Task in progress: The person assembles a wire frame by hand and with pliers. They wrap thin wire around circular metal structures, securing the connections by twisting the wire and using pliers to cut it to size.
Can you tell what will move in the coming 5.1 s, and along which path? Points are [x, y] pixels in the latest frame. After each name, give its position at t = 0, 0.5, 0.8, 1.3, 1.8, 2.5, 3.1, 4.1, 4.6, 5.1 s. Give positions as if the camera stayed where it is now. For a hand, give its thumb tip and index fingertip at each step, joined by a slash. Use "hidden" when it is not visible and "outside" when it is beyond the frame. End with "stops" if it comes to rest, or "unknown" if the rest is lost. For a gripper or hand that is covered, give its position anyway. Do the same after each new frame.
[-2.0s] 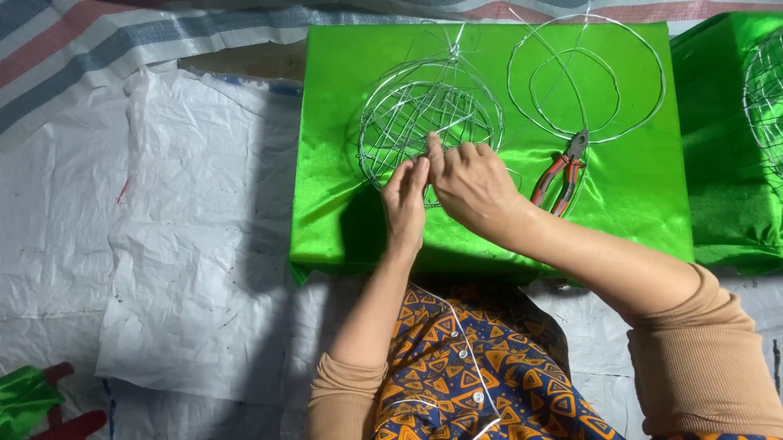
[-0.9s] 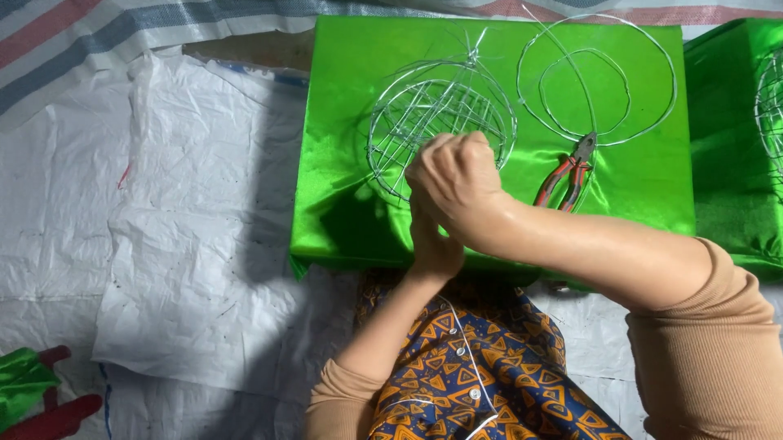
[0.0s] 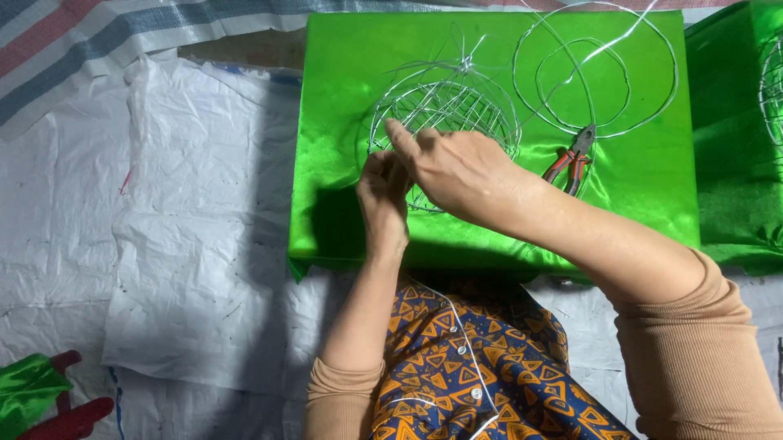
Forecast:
round wire mesh frame: [444, 137] [439, 150] [442, 145] [449, 168] [447, 172] [470, 178] [502, 172] [525, 172] [532, 172] [535, 163]
long thin wire strand: [544, 100] [531, 105] [524, 89] [550, 119] [533, 164] [570, 119] [589, 87] [593, 167] [572, 116] [486, 230]
left hand: [406, 155]/[404, 158] [401, 155]/[396, 152] [417, 155]/[416, 153] [393, 165]/[400, 159] [397, 167]/[414, 161] [426, 127]/[443, 115] [474, 149]/[470, 124] [490, 148]/[491, 151] [497, 156]/[505, 151] [493, 150]/[498, 148]
right hand: [425, 155]/[397, 127] [517, 184]/[511, 179] [421, 198]/[415, 190] [482, 170]/[476, 172] [445, 154]/[430, 123] [437, 124]/[445, 137] [492, 105]/[496, 104] [575, 118]/[542, 96] [651, 141]/[711, 84] [481, 259]/[458, 258]

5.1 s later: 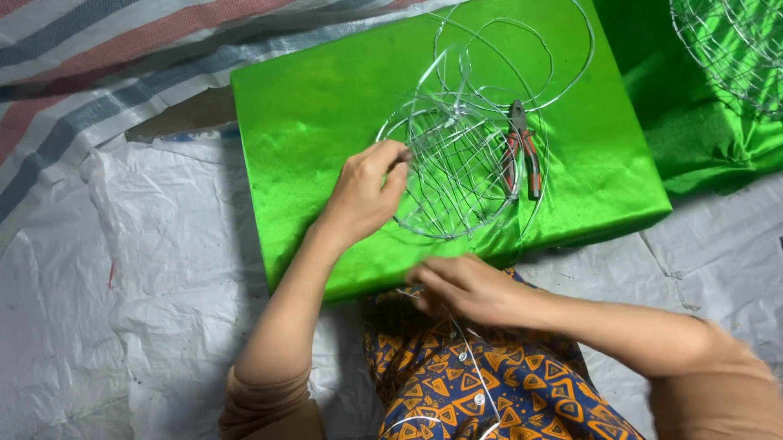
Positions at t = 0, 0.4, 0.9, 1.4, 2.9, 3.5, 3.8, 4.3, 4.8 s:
round wire mesh frame: [448, 169] [455, 166] [455, 170] [444, 174] [438, 179] [437, 190] [433, 195] [423, 190] [425, 192]
long thin wire strand: [422, 244] [411, 236] [428, 248] [504, 208] [504, 221] [585, 133] [559, 116] [489, 232] [503, 225]
left hand: [405, 168]/[410, 164] [410, 180]/[403, 158] [404, 162]/[398, 170] [377, 147]/[390, 151] [398, 157]/[404, 161] [384, 148]/[395, 139] [400, 159]/[399, 185] [395, 166]/[397, 184] [369, 170]/[376, 176]
right hand: [422, 275]/[405, 278] [409, 260]/[416, 263] [493, 142]/[487, 130] [487, 149]/[488, 122] [577, 242]/[535, 247] [631, 130]/[575, 158] [572, 115]/[523, 165] [425, 152]/[401, 132] [416, 150]/[396, 140]

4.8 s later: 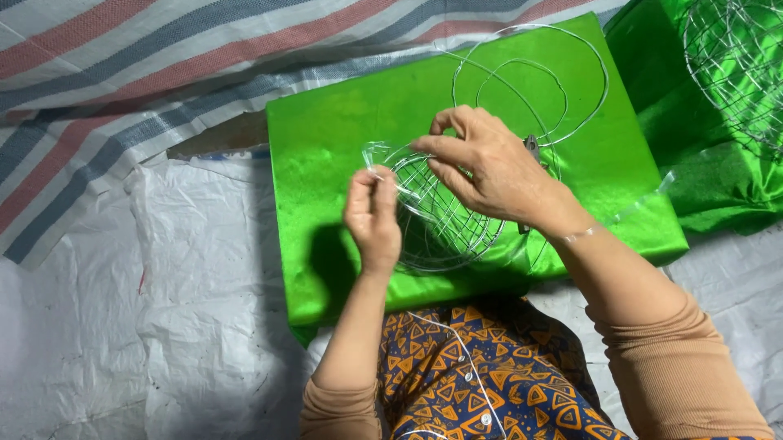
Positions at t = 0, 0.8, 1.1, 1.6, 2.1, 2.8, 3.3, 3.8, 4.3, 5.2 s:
round wire mesh frame: [440, 205] [415, 191] [407, 199] [409, 195] [412, 194] [408, 195] [406, 203] [408, 214] [417, 215] [421, 211]
long thin wire strand: [514, 238] [492, 204] [481, 190] [487, 168] [442, 243] [457, 223] [463, 210] [474, 230] [492, 144] [520, 177]
left hand: [390, 183]/[395, 188] [377, 193]/[361, 159] [381, 212]/[373, 193] [375, 181]/[356, 158] [357, 186]/[356, 156] [400, 211]/[380, 184] [397, 212]/[383, 192] [403, 206]/[387, 181] [392, 201]/[394, 195] [403, 186]/[398, 157]
right hand: [433, 166]/[416, 157] [386, 125]/[394, 127] [368, 134]/[378, 143] [445, 190]/[433, 172] [397, 219]/[388, 216] [410, 208]/[407, 203] [425, 206]/[416, 197] [422, 217]/[410, 219] [459, 157]/[450, 160] [502, 181]/[489, 144]

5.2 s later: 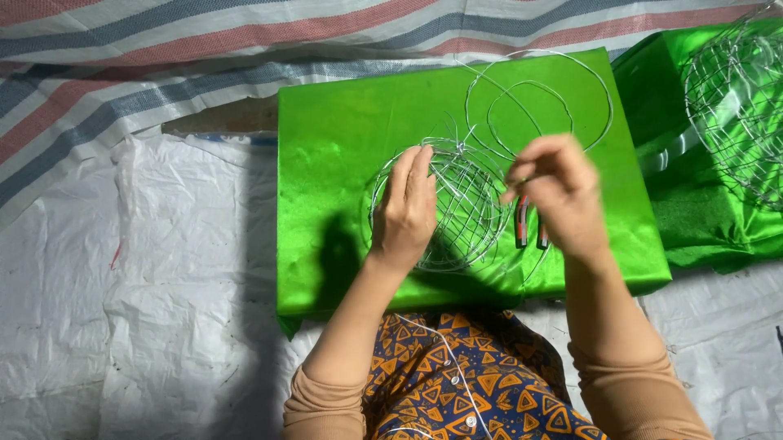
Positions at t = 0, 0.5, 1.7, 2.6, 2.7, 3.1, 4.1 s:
round wire mesh frame: [443, 205] [446, 203] [447, 202] [444, 199] [444, 199] [446, 193] [420, 169]
long thin wire strand: [551, 181] [536, 198] [526, 191] [524, 185] [524, 185] [524, 188] [511, 177]
left hand: [429, 179]/[428, 149] [434, 185]/[425, 170] [417, 171]/[430, 155] [412, 184]/[430, 167] [413, 181]/[430, 169] [417, 170]/[423, 150] [440, 232]/[403, 193]
right hand: [533, 182]/[523, 146] [500, 193]/[491, 160] [503, 195]/[489, 198] [508, 182]/[487, 189] [508, 184]/[487, 193] [511, 169]/[486, 170] [506, 149]/[482, 157]

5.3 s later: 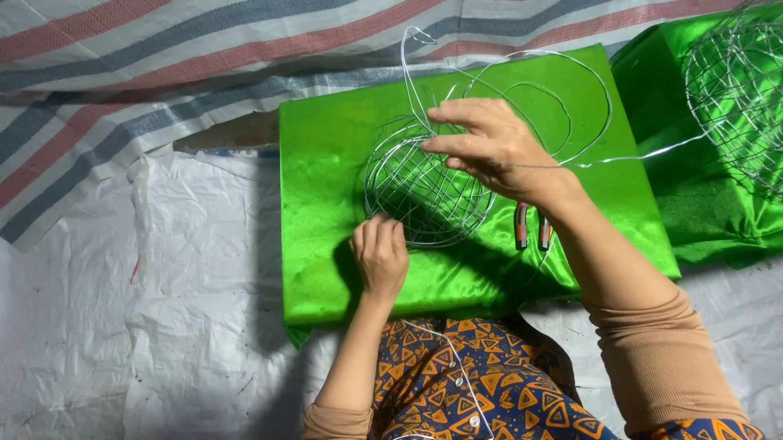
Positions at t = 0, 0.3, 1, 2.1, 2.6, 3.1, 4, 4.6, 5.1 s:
round wire mesh frame: [428, 186] [427, 186] [436, 192] [441, 197] [435, 194] stops
long thin wire strand: [502, 163] [494, 147] [499, 175] [421, 198] [420, 198] [423, 199] [425, 171] stops
left hand: [399, 225]/[397, 224] [405, 212]/[387, 202] [404, 183]/[395, 153] [418, 141]/[405, 133] [408, 132]/[398, 139] [405, 134]/[403, 138] [405, 133]/[404, 133] [394, 130]/[395, 138] [397, 135]/[397, 136]
right hand: [445, 161]/[430, 147] [445, 149]/[426, 135] [457, 168]/[434, 160] [432, 48]/[433, 47] [420, 81]/[428, 73] [446, 77]/[459, 91] [452, 73]/[454, 106] [474, 41]/[478, 69] [452, 49]/[453, 70]

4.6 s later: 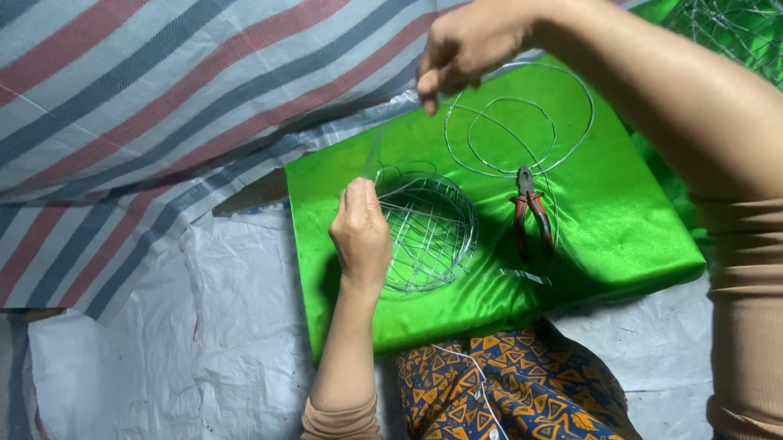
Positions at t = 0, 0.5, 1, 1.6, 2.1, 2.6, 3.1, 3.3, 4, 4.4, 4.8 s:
round wire mesh frame: [421, 232] [420, 235] [416, 239] [399, 231] [407, 228] [417, 228] [414, 231] [414, 230] [408, 231] [416, 234] [427, 226]
long thin wire strand: [410, 210] [409, 212] [392, 204] [417, 204] [426, 229] [426, 229] [426, 229] [429, 231] [416, 235] [431, 231] [455, 203]
left hand: [370, 187]/[374, 193] [374, 190]/[376, 191] [369, 189]/[372, 194] [368, 202]/[364, 181] [347, 255]/[349, 251] [373, 253]/[364, 254] [364, 252]/[365, 256] [362, 249]/[363, 251] [344, 248]/[351, 241] [360, 262]/[364, 253] [380, 263]/[378, 241]
right hand: [418, 99]/[433, 119] [398, 112]/[408, 127] unknown

